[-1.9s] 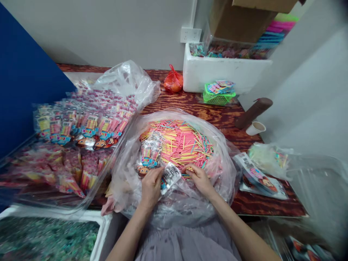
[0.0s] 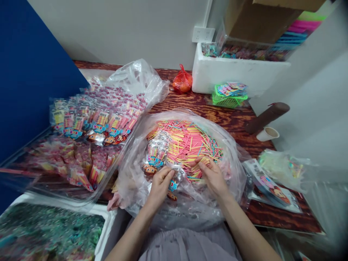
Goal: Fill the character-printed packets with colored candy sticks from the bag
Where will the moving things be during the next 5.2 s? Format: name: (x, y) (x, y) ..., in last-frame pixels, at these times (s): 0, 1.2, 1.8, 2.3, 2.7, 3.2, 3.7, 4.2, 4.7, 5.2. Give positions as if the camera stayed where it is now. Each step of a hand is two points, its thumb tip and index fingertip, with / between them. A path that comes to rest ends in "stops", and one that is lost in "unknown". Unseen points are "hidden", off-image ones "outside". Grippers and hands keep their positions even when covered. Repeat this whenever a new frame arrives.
character-printed packet: (173, 181) (176, 183) (174, 179) (163, 182) (151, 159) (153, 159) stops
small bunch of colored candy sticks: (200, 164) (191, 162) (177, 171) hidden hidden hidden hidden hidden hidden hidden
small bunch of colored candy sticks: hidden hidden hidden hidden hidden hidden hidden (198, 157) (195, 168) (201, 169)
left hand: (175, 172)/(176, 179) (178, 176)/(181, 178) (175, 171)/(176, 167) (164, 170)/(165, 166) (145, 149)/(147, 150) (149, 150)/(149, 146) (149, 151)/(149, 147) (150, 152)/(149, 147) (170, 159)/(169, 147) (203, 178)/(202, 157)
right hand: (199, 163)/(197, 162) (190, 155)/(188, 157) (181, 167)/(177, 166) (171, 171)/(162, 167) (196, 171)/(190, 171) (203, 169)/(199, 166) (202, 168)/(198, 167) (200, 163)/(195, 162) (195, 170)/(190, 169) (197, 169)/(192, 168)

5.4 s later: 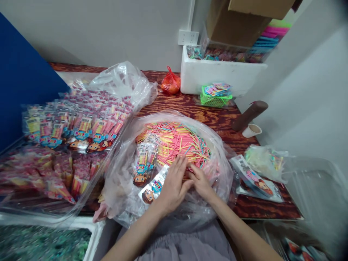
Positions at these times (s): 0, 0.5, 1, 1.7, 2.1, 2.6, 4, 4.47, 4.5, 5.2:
character-printed packet: (156, 186) (164, 183) (164, 183) (160, 183) (159, 186) (161, 185) (157, 182) (150, 188) (148, 188) (145, 165)
small bunch of colored candy sticks: (190, 170) (189, 173) (186, 174) (183, 176) (184, 177) (186, 175) (161, 170) hidden hidden hidden
left hand: (189, 180)/(189, 161) (166, 177)/(164, 169) (161, 174)/(164, 170) (158, 168)/(158, 177) (156, 176)/(155, 182) (158, 174)/(160, 176) (158, 175)/(161, 171) (143, 171)/(147, 169) (141, 169)/(144, 167) (138, 158)/(134, 149)
right hand: (186, 172)/(181, 171) (185, 172)/(182, 174) (182, 174)/(178, 175) (180, 176)/(176, 178) (180, 177)/(175, 177) (183, 173)/(180, 174) (166, 169)/(161, 165) (158, 180)/(153, 164) (159, 181)/(154, 166) (192, 170)/(190, 170)

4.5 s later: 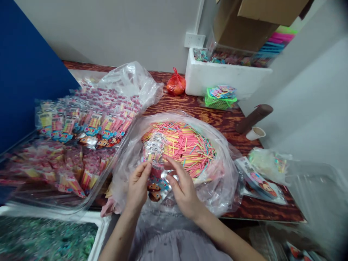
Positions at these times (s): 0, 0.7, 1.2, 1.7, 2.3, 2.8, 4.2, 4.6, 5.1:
character-printed packet: (158, 183) (151, 163) (149, 161) (144, 162) stops
character-printed packet: hidden (167, 182) (167, 182) (167, 182) (167, 182) (174, 182) (170, 181) (170, 186) (170, 187)
small bunch of colored candy sticks: hidden hidden (196, 164) (197, 159) (193, 170) (193, 174) (191, 173) (187, 155) (179, 165)
left hand: (150, 165)/(153, 164) (146, 155)/(141, 147) (145, 156)/(145, 151) (168, 161)/(169, 154) (181, 174)/(182, 164) (169, 173)/(170, 174) (166, 170)/(169, 170) (172, 172)/(175, 175) (172, 172)/(174, 174)
right hand: (169, 177)/(164, 162) (198, 170)/(195, 169) (196, 170)/(195, 170) (194, 162)/(193, 163) (191, 172)/(188, 174) (190, 174)/(187, 177) (189, 171)/(185, 174) (191, 151)/(190, 150) (179, 164)/(176, 161)

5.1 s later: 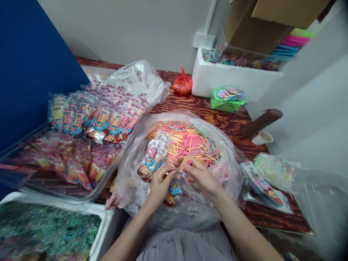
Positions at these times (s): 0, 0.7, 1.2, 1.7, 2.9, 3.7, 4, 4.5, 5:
character-printed packet: (175, 186) (169, 182) (171, 181) (170, 182) (155, 154) hidden hidden hidden hidden
single blue candy stick: hidden hidden (200, 155) (181, 164) hidden hidden hidden hidden hidden
left hand: (176, 171)/(178, 173) (164, 167)/(165, 166) (169, 170)/(171, 169) (171, 172)/(172, 172) (154, 150)/(151, 140) (159, 163)/(148, 144) (158, 164)/(145, 146) (158, 164)/(134, 142) (156, 167)/(138, 144)
right hand: (184, 163)/(181, 160) (190, 169)/(186, 171) (198, 162)/(197, 153) (181, 166)/(182, 158) (202, 165)/(198, 164) (167, 135)/(167, 133) (162, 135)/(162, 137) (156, 143)/(155, 142) (163, 138)/(155, 144)

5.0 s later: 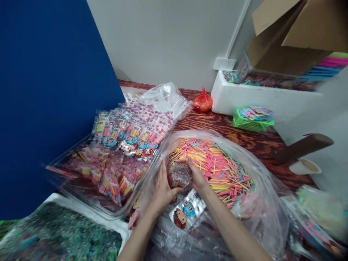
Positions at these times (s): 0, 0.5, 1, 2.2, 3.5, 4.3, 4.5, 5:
stack of filled candy packets: (180, 174) (178, 168) (177, 177) (172, 179) (148, 141) (142, 137) (146, 138) (145, 142)
left hand: (180, 187)/(164, 160) (181, 178)/(161, 156) (176, 185)/(165, 164) (176, 186)/(172, 172) (150, 143)/(144, 136) (151, 148)/(144, 129) (155, 149)/(147, 130) (169, 177)/(171, 164)
right hand: (190, 157)/(180, 162) (183, 184)/(181, 159) (177, 185)/(177, 169) (178, 182)/(174, 166) (159, 152)/(158, 143) (143, 123)/(145, 122) (146, 127)/(151, 128) (221, 158)/(215, 157)

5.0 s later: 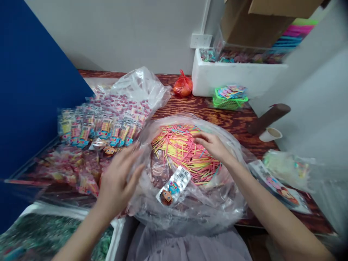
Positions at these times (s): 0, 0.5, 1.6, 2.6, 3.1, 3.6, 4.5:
small bunch of colored candy sticks: hidden hidden hidden hidden hidden (199, 154) (196, 168)
left hand: (142, 166)/(143, 154) (120, 208)/(120, 199) (123, 215)/(123, 207) (174, 195)/(178, 190) (174, 194)/(177, 189) (171, 189)/(173, 183) (191, 168)/(192, 154)
right hand: (194, 140)/(190, 140) (202, 174)/(198, 173) (186, 163)/(185, 166) (184, 171)/(185, 167) (187, 165)/(185, 164) (193, 152)/(198, 155) (191, 172)/(190, 171)

